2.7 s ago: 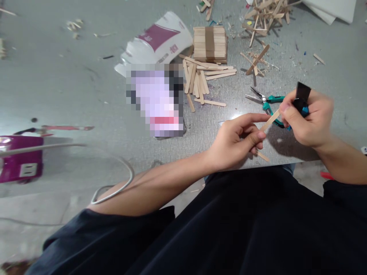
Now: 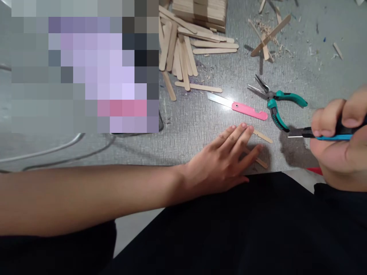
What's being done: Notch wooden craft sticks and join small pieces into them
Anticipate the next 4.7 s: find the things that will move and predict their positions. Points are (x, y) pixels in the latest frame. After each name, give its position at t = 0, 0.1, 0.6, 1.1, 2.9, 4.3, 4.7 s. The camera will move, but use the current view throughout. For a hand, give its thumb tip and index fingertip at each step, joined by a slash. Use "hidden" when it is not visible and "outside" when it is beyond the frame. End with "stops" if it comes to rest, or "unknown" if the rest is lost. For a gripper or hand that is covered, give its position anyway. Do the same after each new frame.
blue and black utility knife: (341, 133) (343, 130) (328, 133) (320, 146) (313, 172) (316, 166) (319, 169)
left hand: (246, 177)/(260, 146) (247, 176)/(260, 147) (248, 176)/(259, 145) (248, 175)/(259, 145) (244, 162)/(257, 148) (246, 164)/(263, 145) (245, 168)/(266, 144)

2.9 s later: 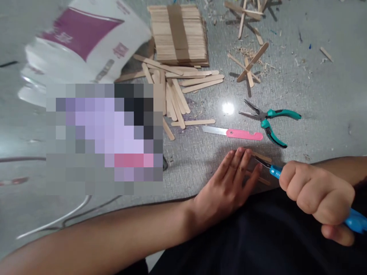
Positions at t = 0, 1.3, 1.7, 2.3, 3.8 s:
blue and black utility knife: (314, 195) (315, 193) (318, 196) (324, 202) (315, 204)
left hand: (249, 181)/(258, 167) (251, 182)/(263, 164) (251, 183)/(267, 161) (250, 189)/(268, 160) (251, 186)/(255, 172)
right hand: (326, 247)/(333, 218) (362, 247)/(336, 219) unknown

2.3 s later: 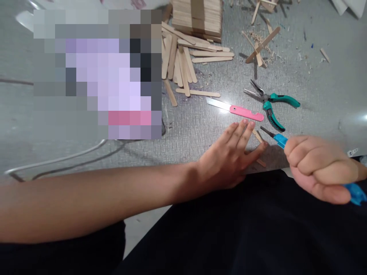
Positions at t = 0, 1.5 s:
blue and black utility knife: (317, 166) (308, 171)
left hand: (243, 175)/(264, 144) (246, 166)/(251, 152)
right hand: (324, 218)/(307, 181) (321, 214)/(316, 197)

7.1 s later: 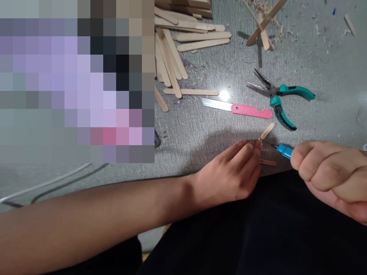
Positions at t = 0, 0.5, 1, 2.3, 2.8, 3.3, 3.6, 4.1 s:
blue and black utility knife: (333, 177) (331, 178) (325, 181) hidden (352, 160) (351, 172) (330, 184) (313, 193)
left hand: (259, 167)/(257, 158) (259, 167)/(257, 159) (256, 166)/(257, 159) (263, 170)/(256, 157) (263, 176)/(254, 160) (260, 178)/(265, 147) (253, 180)/(268, 144) (257, 180)/(266, 144)
right hand: outside/(345, 204) (366, 219)/(340, 204) (361, 226)/(343, 210) unknown

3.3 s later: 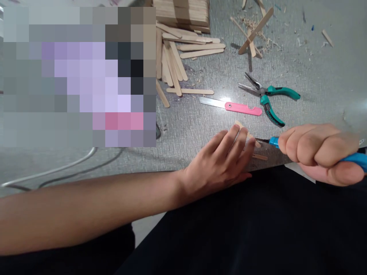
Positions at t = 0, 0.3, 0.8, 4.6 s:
blue and black utility knife: (321, 151) (309, 167) (296, 179) (288, 185)
left hand: (252, 173)/(255, 142) (247, 177)/(259, 139) (250, 177)/(257, 140) (255, 157)/(261, 135)
right hand: (362, 189)/(329, 172) (333, 232)/(316, 190) (305, 237)/(302, 202) (298, 245)/(292, 204)

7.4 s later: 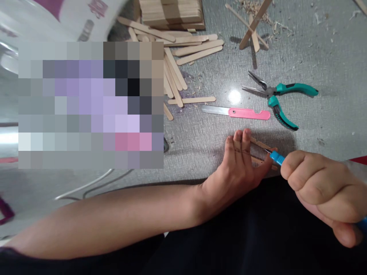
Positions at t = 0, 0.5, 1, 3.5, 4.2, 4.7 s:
blue and black utility knife: (320, 192) (324, 192) (321, 191) (319, 185) (317, 195) (317, 202)
left hand: (265, 163)/(271, 142) (265, 166)/(273, 143) (267, 163)/(271, 143) (267, 166)/(274, 141) (257, 163)/(273, 142) (261, 162)/(273, 141)
right hand: (362, 243)/(331, 218) outside/(325, 210) outside/(336, 216) (342, 220)/(343, 215) unknown

